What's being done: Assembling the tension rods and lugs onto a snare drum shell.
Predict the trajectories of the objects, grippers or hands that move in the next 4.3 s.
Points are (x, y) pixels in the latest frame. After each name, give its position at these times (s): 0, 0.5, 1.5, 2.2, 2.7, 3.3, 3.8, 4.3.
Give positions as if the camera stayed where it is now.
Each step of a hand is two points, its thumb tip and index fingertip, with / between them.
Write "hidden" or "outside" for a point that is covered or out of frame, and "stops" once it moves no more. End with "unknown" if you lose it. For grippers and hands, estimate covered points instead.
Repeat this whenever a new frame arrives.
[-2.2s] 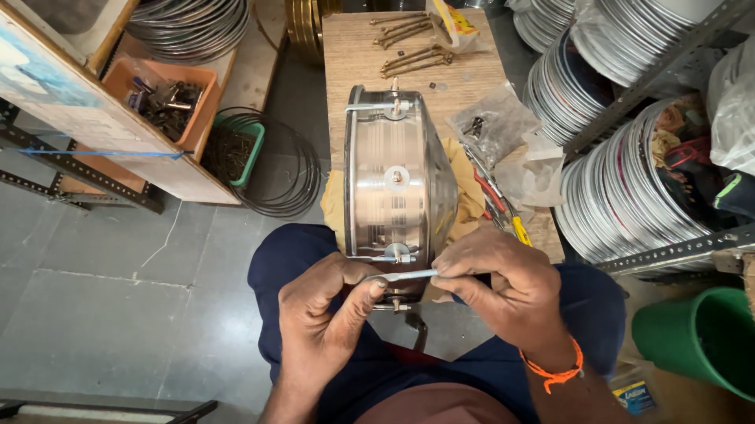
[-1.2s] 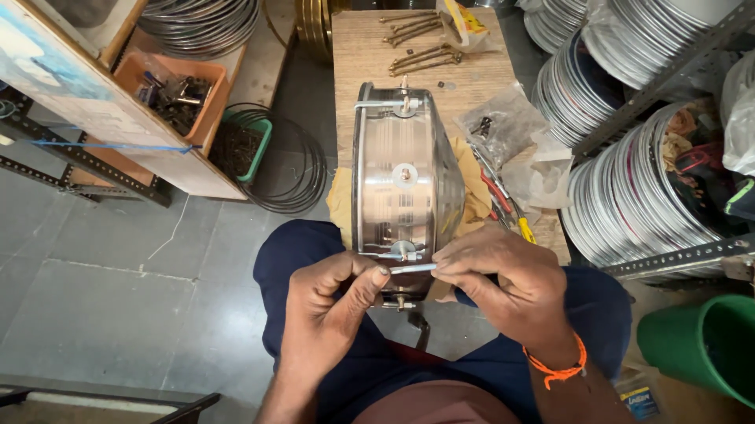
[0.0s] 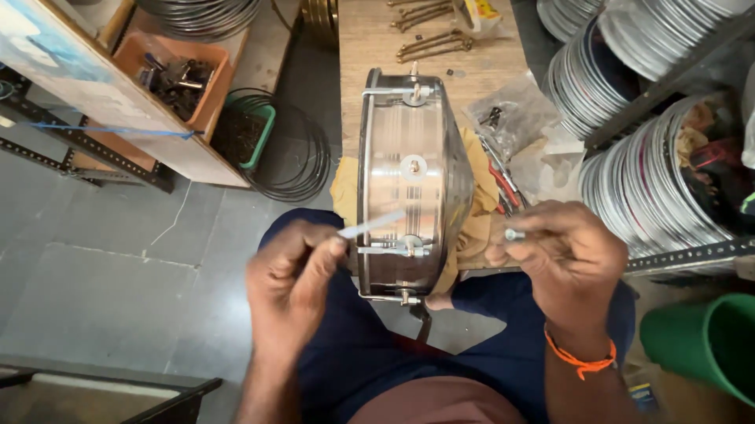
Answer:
steel drum shell: (413, 186) (413, 186) (392, 165) (391, 173) (397, 176) stops
silver hooked tension rod: (370, 224) (387, 172) (396, 168) (392, 171) stops
small silver nut: (513, 234) (475, 189) (440, 179) (460, 174) (440, 176) stops
left hand: (340, 238)/(343, 249) (358, 181)/(353, 165) (380, 179)/(383, 149) (371, 211)/(351, 167) stops
right hand: (510, 244)/(524, 222) (475, 198)/(481, 182) (435, 185)/(431, 159) (456, 180)/(466, 164) (438, 183)/(445, 164) (430, 180)/(437, 161) (435, 190)/(436, 163) (432, 182)/(448, 163)

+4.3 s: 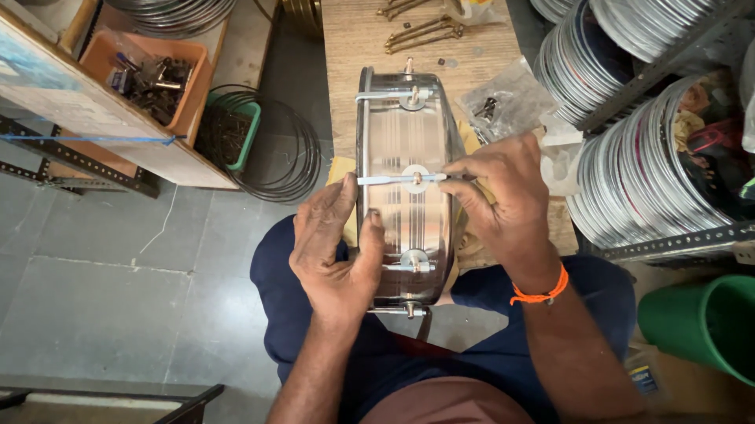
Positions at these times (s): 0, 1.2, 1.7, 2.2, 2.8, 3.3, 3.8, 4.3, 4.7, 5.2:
right hand: (437, 186)/(455, 167) (489, 185)/(452, 170) (437, 194)/(452, 163) (438, 183)/(444, 164) (434, 197)/(458, 164) (447, 178)/(445, 161) (476, 190)/(438, 179) (489, 198)/(451, 174) (482, 195)/(438, 173) (439, 204)/(453, 160)

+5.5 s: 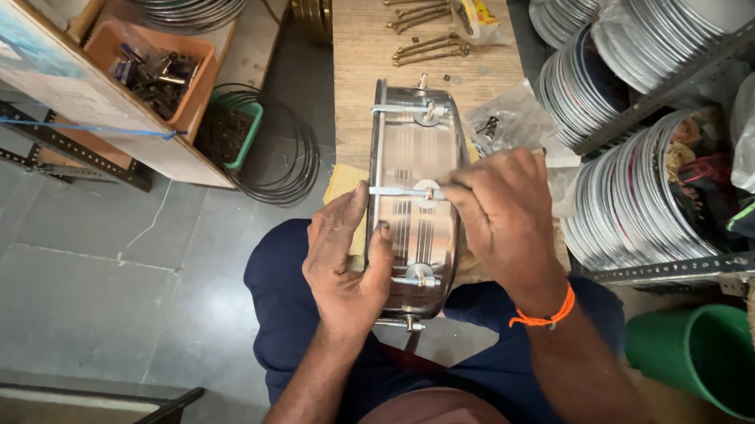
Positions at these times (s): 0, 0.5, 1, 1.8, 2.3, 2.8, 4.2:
steel drum shell: (418, 200) (416, 201) (415, 199) (413, 201) (411, 202) (410, 199) (423, 265)
silver hooked tension rod: (407, 192) (405, 193) (405, 190) (403, 191) (401, 189) (400, 187) (402, 252)
small silver nut: (440, 194) (438, 196) (437, 191) (435, 191) (434, 190) (434, 189) (440, 253)
left hand: (379, 233)/(360, 188) (381, 232)/(360, 187) (380, 232)/(359, 186) (379, 231)/(358, 186) (379, 229)/(359, 186) (381, 228)/(356, 181) (386, 310)/(361, 263)
right hand: (441, 197)/(450, 174) (435, 206)/(456, 169) (435, 204)/(451, 170) (433, 201)/(445, 185) (434, 202)/(441, 184) (437, 199)/(439, 182) (433, 268)/(443, 241)

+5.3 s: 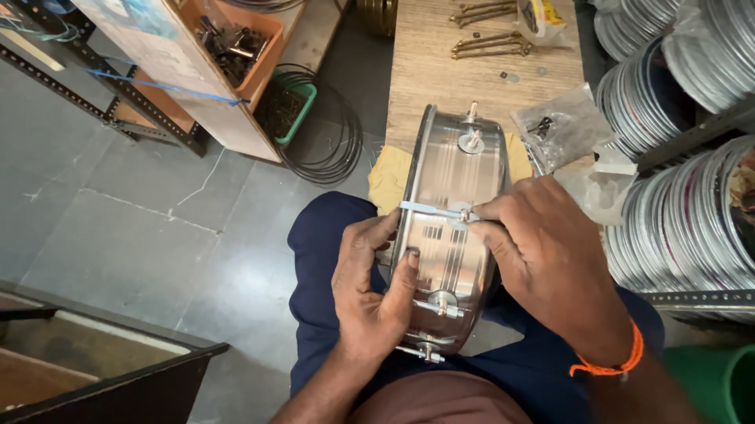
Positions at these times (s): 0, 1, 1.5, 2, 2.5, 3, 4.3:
steel drum shell: (454, 230) (446, 221) (448, 132) (458, 121) (461, 136) (469, 142) (457, 133)
silver hooked tension rod: (435, 211) (427, 233) (436, 222) (449, 241) (455, 242) (455, 244) (443, 237)
small silver nut: (473, 217) (466, 241) hidden hidden hidden hidden hidden
translucent white plastic bag: (596, 188) (596, 188) (596, 188) (596, 188) (588, 171) (576, 202) (621, 196)
left hand: (411, 253)/(395, 214) (404, 266)/(389, 247) (414, 239)/(395, 224) (423, 192)/(400, 149) (421, 179)/(389, 136) (428, 182)/(400, 137) (416, 177)/(386, 134)
right hand: (474, 227)/(487, 214) (468, 149)/(497, 144) (456, 144)/(483, 138) (444, 175)/(467, 170) (604, 171)/(601, 164) (567, 204)/(577, 198) (596, 184)/(601, 177)

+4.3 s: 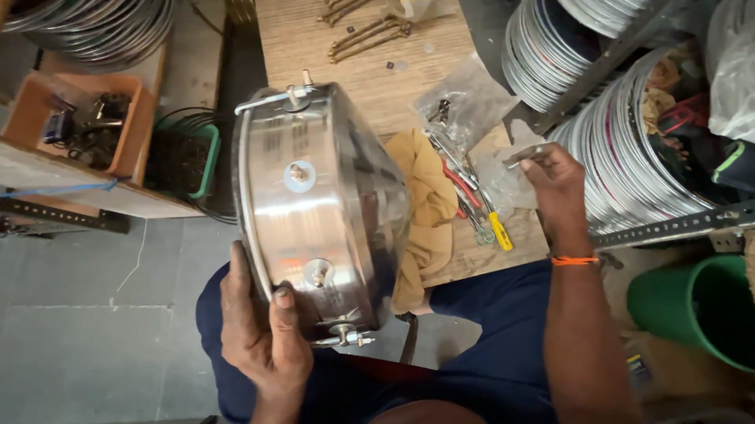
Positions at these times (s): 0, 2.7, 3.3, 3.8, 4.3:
steel drum shell: (319, 212) (396, 241) stops
silver hooked tension rod with nut: (526, 157) hidden (296, 262) (291, 264) (274, 269)
left hand: (282, 287)/(237, 248) (312, 242)/(304, 222) (259, 301)/(257, 298) (261, 292)/(255, 290) (241, 292)/(246, 295)

